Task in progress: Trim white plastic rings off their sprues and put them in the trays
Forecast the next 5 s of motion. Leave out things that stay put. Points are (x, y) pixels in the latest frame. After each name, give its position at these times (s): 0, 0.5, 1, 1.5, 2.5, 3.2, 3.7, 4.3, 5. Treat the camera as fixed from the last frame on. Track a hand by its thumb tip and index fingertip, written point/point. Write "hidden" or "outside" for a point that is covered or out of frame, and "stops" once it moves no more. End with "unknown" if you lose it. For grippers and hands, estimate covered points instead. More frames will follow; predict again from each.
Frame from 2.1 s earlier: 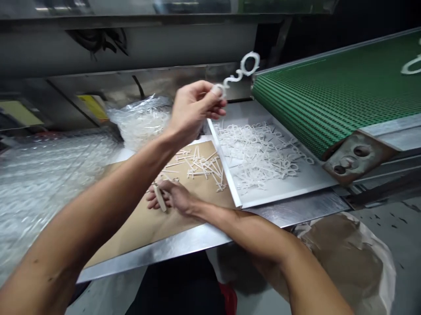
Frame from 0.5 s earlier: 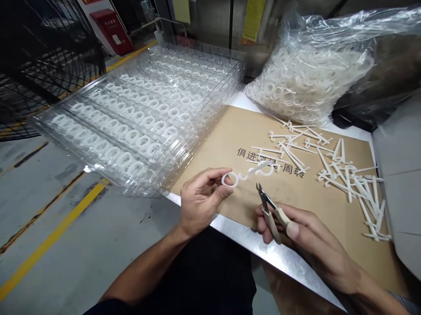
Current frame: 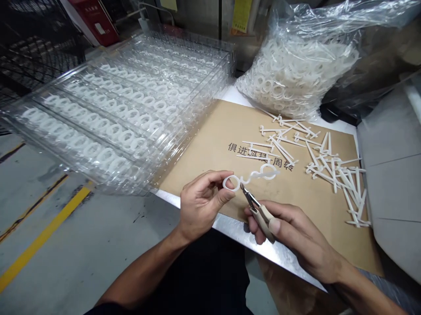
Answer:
beige-handled cutters: (257, 210) (257, 209) (258, 209) (257, 209) (253, 205) (253, 206) (273, 186) (284, 184) (283, 184)
white plastic ring: (232, 183) (233, 185) (233, 186) (233, 186) (228, 183) (229, 184) (235, 188) (254, 210) (256, 209)
white plastic ring: (268, 171) (269, 174) (269, 174) (268, 175) (283, 173) (283, 173) (283, 173) hidden hidden
white plastic sprue: (251, 177) (253, 178) (253, 180) (253, 179) (298, 185) stops
left hand: (234, 191)/(232, 175) (234, 192)/(232, 178) (235, 192)/(234, 178) (235, 192)/(234, 178) (233, 190)/(227, 174) (234, 193)/(227, 175) (242, 201)/(234, 180) (256, 221)/(258, 204) (263, 221)/(259, 200)
right hand: (268, 220)/(247, 220) (263, 216)/(250, 223) (262, 216)/(247, 219) (260, 213)/(248, 222) (257, 211)/(252, 227) (257, 211)/(251, 226) (276, 203)/(257, 192) (263, 203)/(261, 196) (266, 201)/(262, 195)

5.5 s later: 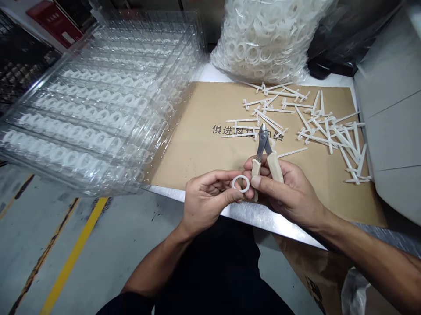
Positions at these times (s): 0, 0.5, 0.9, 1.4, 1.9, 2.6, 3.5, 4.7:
beige-handled cutters: (264, 153) (264, 152) (264, 155) hidden hidden (224, 226) (243, 209) (243, 181)
white plastic ring: (241, 184) (237, 181) (136, 244) (38, 34) hidden hidden hidden hidden
white plastic ring: hidden hidden hidden hidden hidden (279, 132) (220, 150) (212, 157)
white plastic sprue: (289, 153) (289, 153) (289, 153) (289, 153) (289, 153) (281, 157) (236, 146) (229, 149)
left hand: (250, 192)/(244, 175) (246, 188)/(243, 173) (135, 233)/(149, 211) (44, 30)/(42, 30) (61, 40)/(62, 41) (268, 139)/(274, 143) (224, 157)/(224, 144) (216, 165)/(211, 146)
right hand: (249, 177)/(246, 170) (254, 180)/(249, 169) (258, 175)/(249, 163) unknown

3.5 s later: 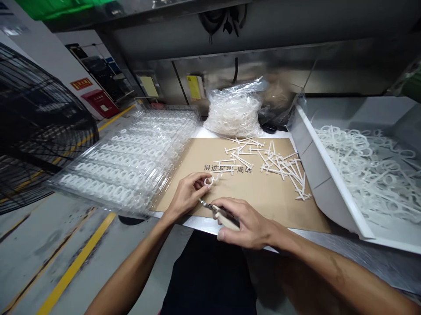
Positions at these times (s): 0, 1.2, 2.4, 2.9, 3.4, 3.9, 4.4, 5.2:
beige-handled cutters: (219, 215) (220, 198) stops
white plastic ring: (209, 181) (201, 185) (205, 187) (206, 187) (204, 186) stops
left hand: (211, 185)/(211, 177) (204, 190)/(201, 177) (208, 193)/(206, 180) (208, 193)/(207, 180) (208, 191)/(206, 179) (205, 192)/(200, 178) stops
right hand: (217, 235)/(213, 218) (220, 204)/(220, 210) stops

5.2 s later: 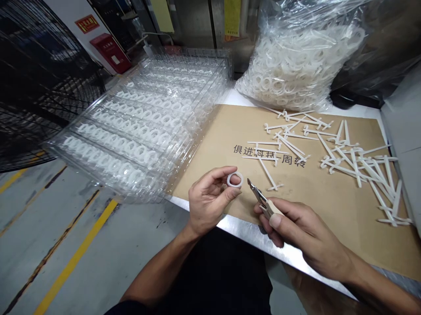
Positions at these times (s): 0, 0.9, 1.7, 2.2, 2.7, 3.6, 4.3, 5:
beige-handled cutters: (264, 203) (283, 185) (283, 188) (262, 196) (271, 184) (258, 197) (255, 195) (261, 195)
white plastic ring: (235, 179) (234, 179) (230, 176) (233, 178) (260, 205) (102, 270) (133, 77) hidden
left hand: (241, 190)/(235, 168) (239, 188)/(234, 168) (238, 185)/(230, 166) (238, 187)/(229, 172) (258, 217)/(262, 201) (103, 272)/(114, 232) (138, 76)/(135, 72) (388, 78)/(357, 67)
right hand: (266, 213)/(258, 221) (292, 197)/(266, 192) (277, 202)/(272, 185) (261, 207)/(264, 179) (269, 203)/(263, 204) (273, 207)/(266, 197) (269, 206)/(262, 190) (258, 215)/(265, 185)

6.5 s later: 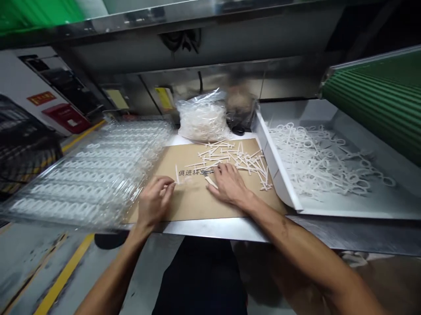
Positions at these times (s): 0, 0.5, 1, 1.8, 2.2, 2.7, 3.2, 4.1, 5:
beige-handled cutters: (210, 178) (208, 177) (209, 177) (207, 175) (191, 193) (191, 195) stops
white plastic ring: (168, 185) (175, 205) (171, 206) (164, 189) (168, 187) (170, 188) (171, 188) (174, 189) (175, 190)
white plastic sprue with ring: (180, 181) (191, 201) (190, 201) (182, 178) (190, 178) (195, 179) (197, 180) stops
left hand: (172, 184)/(174, 184) (177, 207)/(180, 199) (172, 211)/(176, 205) (167, 193)/(164, 187) (171, 191)/(168, 182) (174, 192)/(168, 181) (176, 193)/(170, 182) (178, 193)/(173, 183) (179, 193)/(176, 184)
right hand: (208, 185)/(213, 172) (208, 185)/(211, 172) (208, 186)/(211, 172) (207, 181)/(203, 174) (192, 195)/(188, 197) (190, 198)/(190, 206) (190, 198)/(191, 209) (192, 196)/(194, 211) (193, 196)/(197, 212)

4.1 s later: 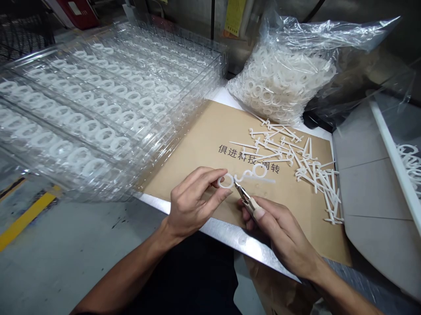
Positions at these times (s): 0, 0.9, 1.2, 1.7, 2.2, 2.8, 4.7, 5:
beige-handled cutters: (247, 199) (246, 200) (246, 198) (244, 198) (244, 199) (244, 199) (257, 203) (238, 249)
white plastic sprue with ring: (251, 174) (251, 174) (265, 187) stops
right hand: (253, 205)/(243, 222) (252, 204)/(247, 225) (250, 201)/(241, 219) (249, 202)/(241, 218) (250, 204)/(241, 220) (249, 204)/(241, 221) (263, 214)/(242, 195) (241, 263)/(227, 234)

